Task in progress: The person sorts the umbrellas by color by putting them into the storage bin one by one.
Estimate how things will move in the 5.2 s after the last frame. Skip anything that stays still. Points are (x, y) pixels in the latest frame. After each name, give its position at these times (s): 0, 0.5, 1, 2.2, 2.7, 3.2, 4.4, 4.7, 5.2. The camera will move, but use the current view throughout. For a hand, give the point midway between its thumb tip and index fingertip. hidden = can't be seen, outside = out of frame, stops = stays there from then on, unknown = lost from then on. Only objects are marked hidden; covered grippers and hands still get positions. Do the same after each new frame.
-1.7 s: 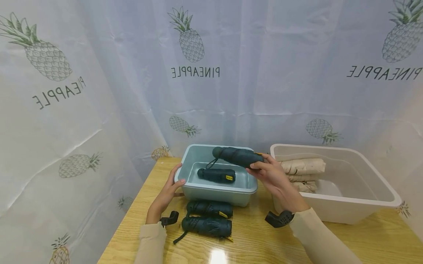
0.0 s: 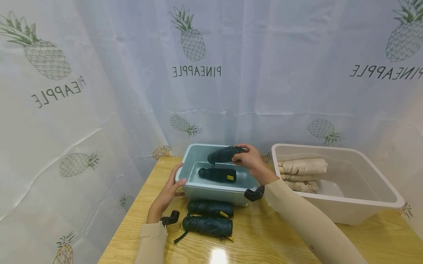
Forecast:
dark green folded umbrella: (226, 155) (222, 156) (221, 157) (219, 165) stops
right hand: (235, 153) (228, 154) (227, 155) (230, 157) (230, 166) (229, 216) (220, 233) stops

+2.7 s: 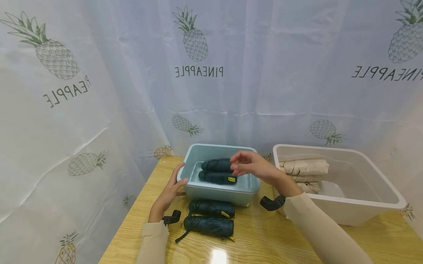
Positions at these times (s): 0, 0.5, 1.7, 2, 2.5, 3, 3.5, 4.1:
right hand: (232, 167) (231, 216) (222, 233) (221, 235) (221, 235) (222, 227) (225, 225) (228, 223)

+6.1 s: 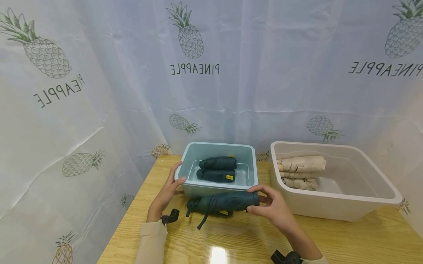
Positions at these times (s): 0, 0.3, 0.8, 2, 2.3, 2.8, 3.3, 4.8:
dark green folded umbrella: (229, 202) (232, 197) (235, 185) (231, 157) (228, 153) (225, 148) (224, 149) (222, 160)
right hand: (249, 202) (252, 198) (255, 186) (248, 156) (244, 153) (238, 148) (236, 147) (235, 151)

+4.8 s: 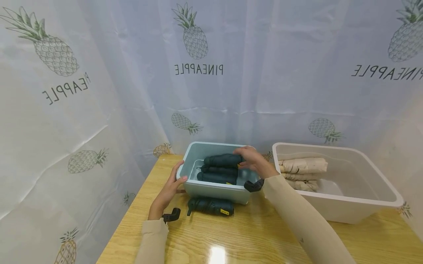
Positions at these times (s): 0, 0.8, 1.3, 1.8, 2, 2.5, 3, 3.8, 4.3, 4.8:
right hand: (236, 151) (234, 170) (225, 211) (226, 214) (227, 214) (226, 216) (224, 215) stops

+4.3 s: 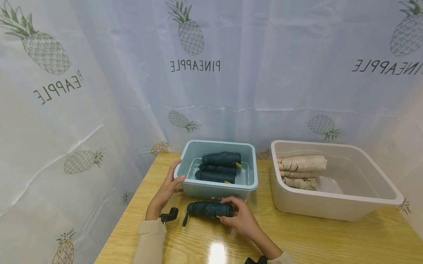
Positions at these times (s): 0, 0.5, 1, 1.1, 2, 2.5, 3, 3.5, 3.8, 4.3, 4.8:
dark green folded umbrella: (210, 210) (212, 209) (213, 209) (213, 209) (212, 208) (213, 206) (223, 199) (234, 186) (237, 181) (233, 169) (222, 155)
right hand: (220, 214) (222, 214) (223, 214) (223, 214) (223, 212) (228, 210) (241, 202) (255, 191) (258, 187) (250, 172) (241, 155)

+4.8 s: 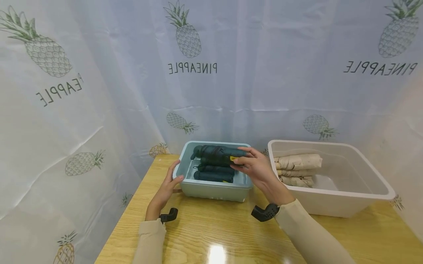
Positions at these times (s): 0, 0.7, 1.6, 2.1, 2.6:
dark green folded umbrella: (220, 155) (217, 158) (217, 163) (218, 169) hidden
right hand: (238, 154) (231, 156) (227, 161) (226, 164) unknown

